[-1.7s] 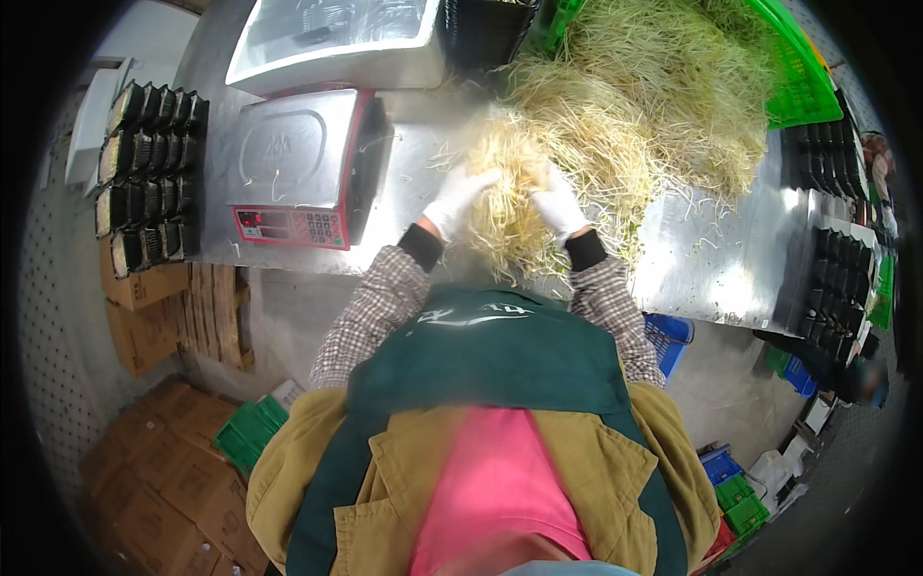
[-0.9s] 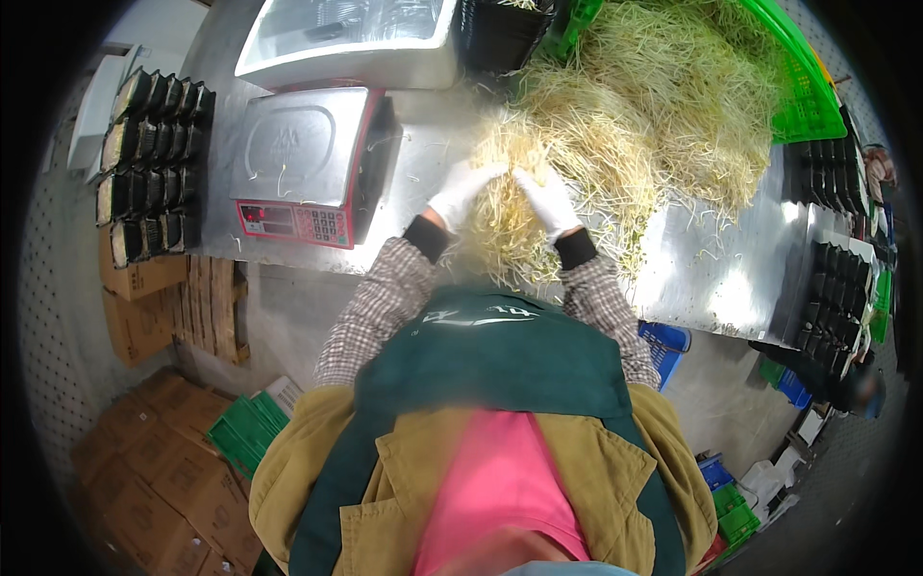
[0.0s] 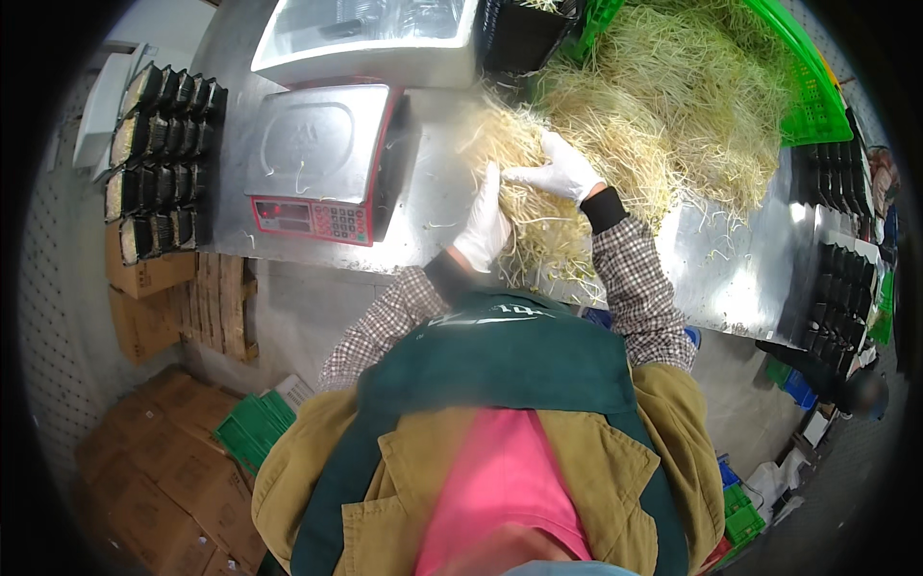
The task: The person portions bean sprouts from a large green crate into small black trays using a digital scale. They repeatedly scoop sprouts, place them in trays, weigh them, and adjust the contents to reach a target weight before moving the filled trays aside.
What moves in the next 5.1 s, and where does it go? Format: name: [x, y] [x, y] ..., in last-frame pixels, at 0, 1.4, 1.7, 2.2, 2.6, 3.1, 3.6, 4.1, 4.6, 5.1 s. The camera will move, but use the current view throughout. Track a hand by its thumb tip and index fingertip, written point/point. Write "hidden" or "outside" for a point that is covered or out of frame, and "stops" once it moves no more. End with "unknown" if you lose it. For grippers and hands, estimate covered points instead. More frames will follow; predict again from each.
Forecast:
bunch of bean sprouts: [515, 166] [585, 147] [505, 171] [502, 167] [559, 181] [504, 170] [522, 172] [500, 138] [467, 179] [468, 158]
left hand: [493, 162]/[519, 164] [482, 185]/[487, 155] [498, 188]/[483, 127] [469, 174]/[473, 147] [469, 189]/[485, 162] [498, 154]/[481, 107] [477, 189]/[489, 157] [457, 187]/[483, 154] [465, 214]/[464, 199] [457, 21]/[453, 6]
right hand: [510, 175]/[521, 131] [629, 168]/[611, 117] [519, 217]/[508, 145] [542, 179]/[526, 131] [623, 171]/[609, 154] [520, 192]/[520, 125] [570, 166]/[566, 165] [529, 151]/[525, 125] [473, 219]/[472, 139] [502, 158]/[489, 107]

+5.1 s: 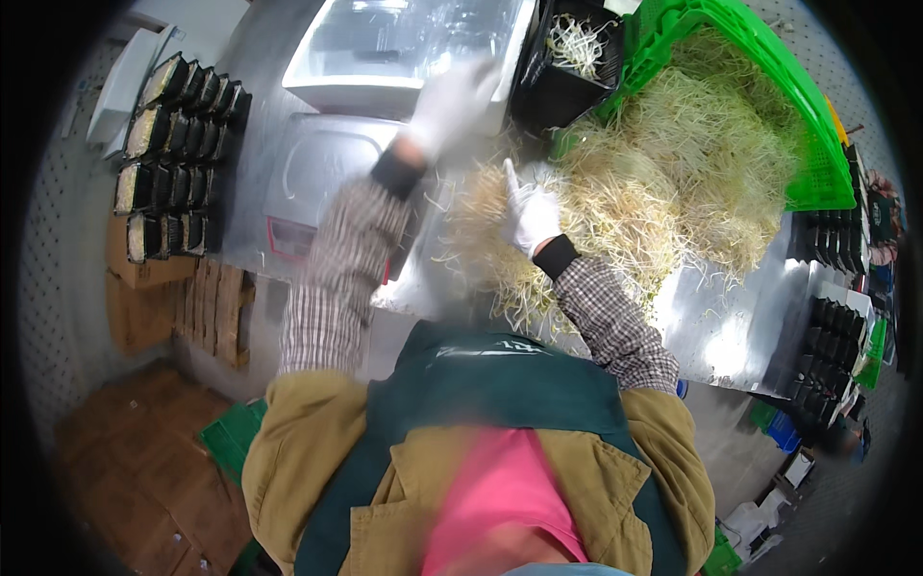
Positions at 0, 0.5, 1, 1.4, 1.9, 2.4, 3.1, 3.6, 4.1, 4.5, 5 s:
black plastic tray: [578, 48] [583, 59] [581, 32] [514, 144] [360, 178] [360, 175] [347, 173] [357, 175] [348, 176] [339, 181] [339, 181]
bunch of bean sprouts: [487, 209] [494, 232] [575, 213] [567, 186] [381, 161] [360, 169] [350, 168] [378, 168] [364, 172] [346, 176] [359, 176]
left hand: [500, 76]/[495, 57] [601, 12]/[586, 10] outside [480, 123]/[495, 87] [339, 192]/[340, 155] [350, 197]/[343, 137] [326, 182]/[320, 146] [364, 186]/[360, 144] [347, 184]/[353, 146] [308, 164]/[312, 133] [367, 189]/[367, 150]
right hand: [520, 212]/[514, 161] [506, 240]/[502, 188] [577, 225]/[567, 195] [606, 206]/[590, 164] [348, 184]/[337, 157] [371, 187]/[340, 144] [351, 196]/[335, 134] [416, 173]/[420, 129] [487, 130]/[488, 120] [377, 176]/[363, 142] [364, 180]/[371, 159]

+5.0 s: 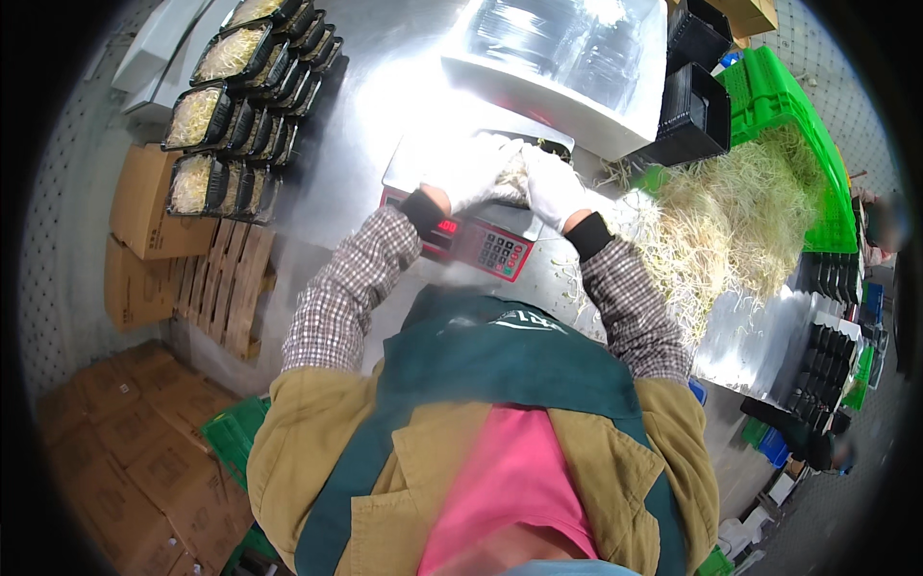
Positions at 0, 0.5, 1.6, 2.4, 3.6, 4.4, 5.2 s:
left hand: [517, 184]/[520, 147] [462, 221]/[447, 137] [483, 196]/[468, 125] [507, 184]/[514, 145] [438, 165]/[459, 115] [439, 190]/[433, 182] [447, 128]/[440, 110]
right hand: [519, 175]/[525, 157] [554, 214]/[580, 141] [547, 155]/[544, 143] [522, 164]/[523, 148] [628, 269]/[632, 263] [629, 241]/[631, 224] [565, 163]/[556, 141]

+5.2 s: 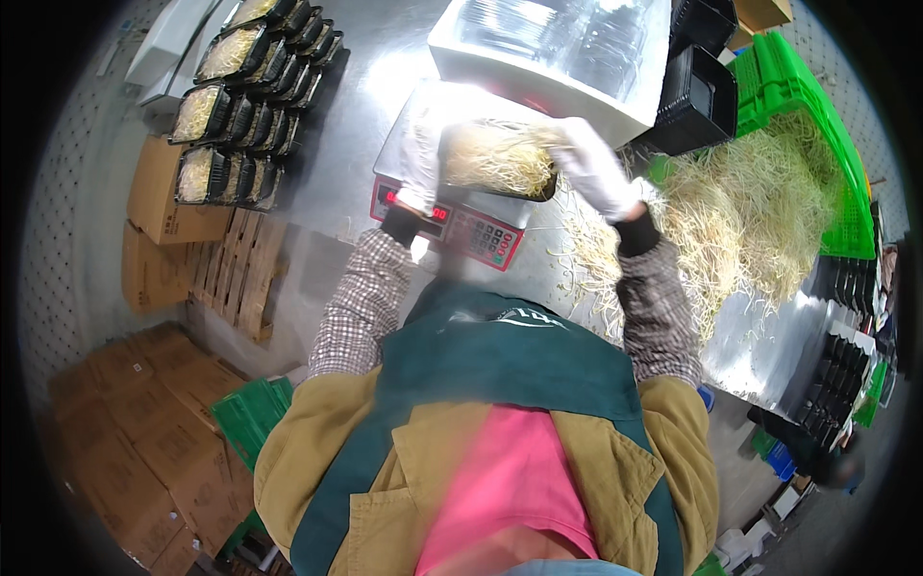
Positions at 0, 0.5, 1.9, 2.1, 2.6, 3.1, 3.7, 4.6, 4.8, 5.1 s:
left hand: [431, 116]/[429, 98] [512, 168]/[512, 127] [494, 179]/[507, 129] [492, 176]/[503, 127] [488, 144]/[491, 121] [450, 108]/[463, 95] [502, 151]/[513, 129] [412, 143]/[414, 121] [438, 181]/[436, 116] [464, 177]/[463, 107]
right hand: [553, 147]/[542, 124] [630, 183]/[619, 165] [628, 265]/[635, 261] [619, 267]/[624, 268] [694, 232]/[687, 230] [520, 150]/[519, 134] [630, 186]/[630, 169] [599, 148]/[595, 133] [568, 179]/[591, 135] [539, 185]/[556, 125]

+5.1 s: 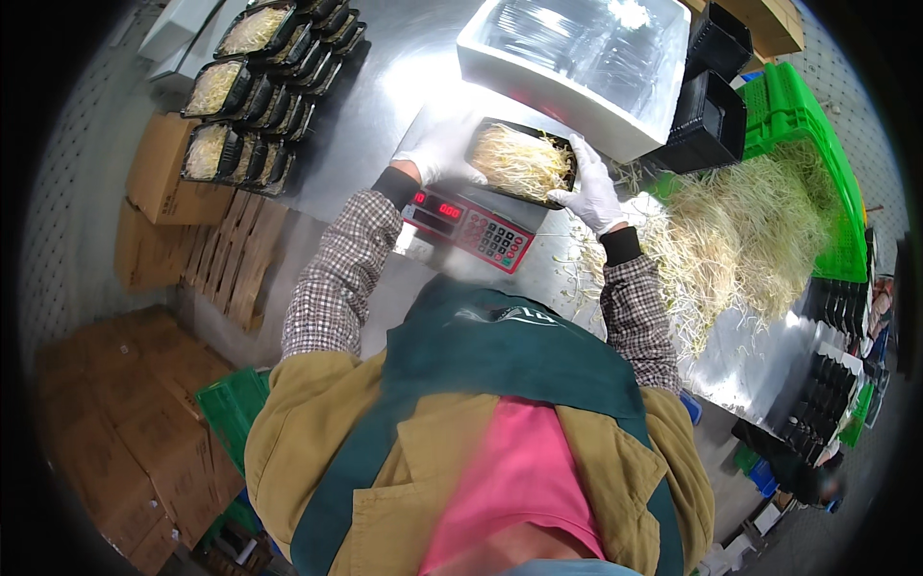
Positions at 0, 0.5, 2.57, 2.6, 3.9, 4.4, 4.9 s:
black plastic tray: [521, 163] [521, 161] [522, 170] [521, 171] [513, 167] [280, 165] [213, 142]
clear plastic lid: hidden hidden hidden hidden [511, 163] [273, 163] [208, 140]
bunch of bean sprouts: [521, 161] [522, 161] [530, 171] [530, 172] [493, 168] [279, 165] [207, 140]
left hand: [482, 178]/[487, 110] [520, 150]/[522, 129] [515, 141]/[510, 119] [513, 143]/[507, 123] [498, 193]/[508, 207] [247, 193]/[247, 205] [179, 165]/[191, 161]
right hand: [553, 193]/[575, 136] [533, 149]/[533, 140] [565, 147]/[566, 145] [563, 148]/[563, 148] [492, 125]/[497, 110] [538, 131]/[540, 117] [534, 185]/[537, 168]

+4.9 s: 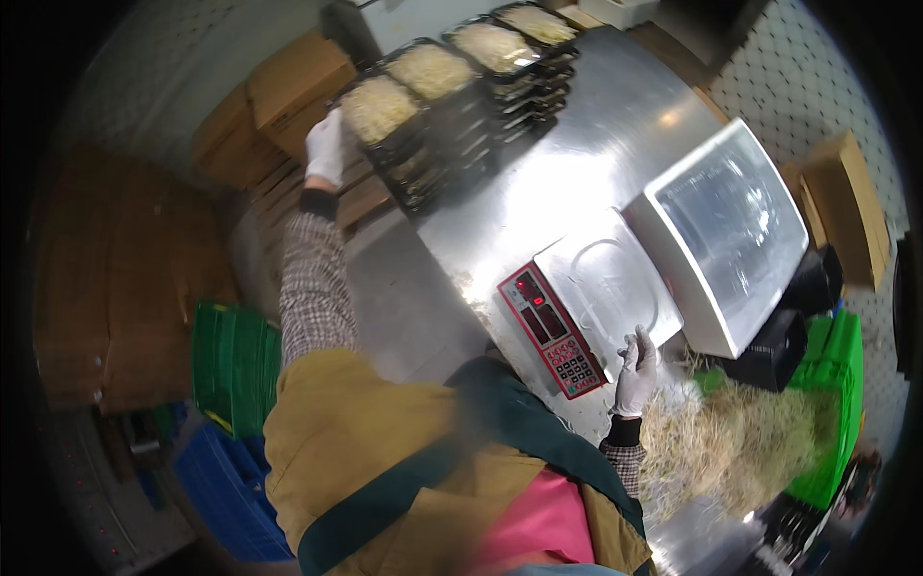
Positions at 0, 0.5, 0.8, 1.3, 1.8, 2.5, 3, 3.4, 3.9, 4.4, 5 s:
clear plastic lid: [378, 109] [399, 117] stops
bunch of bean sprouts: [378, 109] [398, 117] stops
bunch of bean sprouts: hidden hidden hidden [711, 444] [713, 443] [687, 456] [671, 456] [676, 467] [676, 467] [676, 467] [669, 457]
left hand: [337, 111]/[349, 116] [534, 227]/[526, 206] [615, 429]/[663, 405] [680, 433]/[708, 425] [696, 425]/[707, 421] [674, 435]/[692, 432] [652, 447]/[661, 440] [707, 427]/[736, 403] [701, 421]/[732, 405] [682, 440]/[709, 428] [649, 454]/[682, 435]
right hand: [631, 342]/[639, 328] [618, 457]/[664, 457] [630, 442]/[669, 417] [688, 466]/[724, 463] [707, 465]/[729, 448] [684, 467]/[707, 450] [661, 465]/[685, 439] [717, 440]/[751, 428] [715, 454]/[754, 427] [706, 470]/[726, 443] [659, 478]/[690, 450]

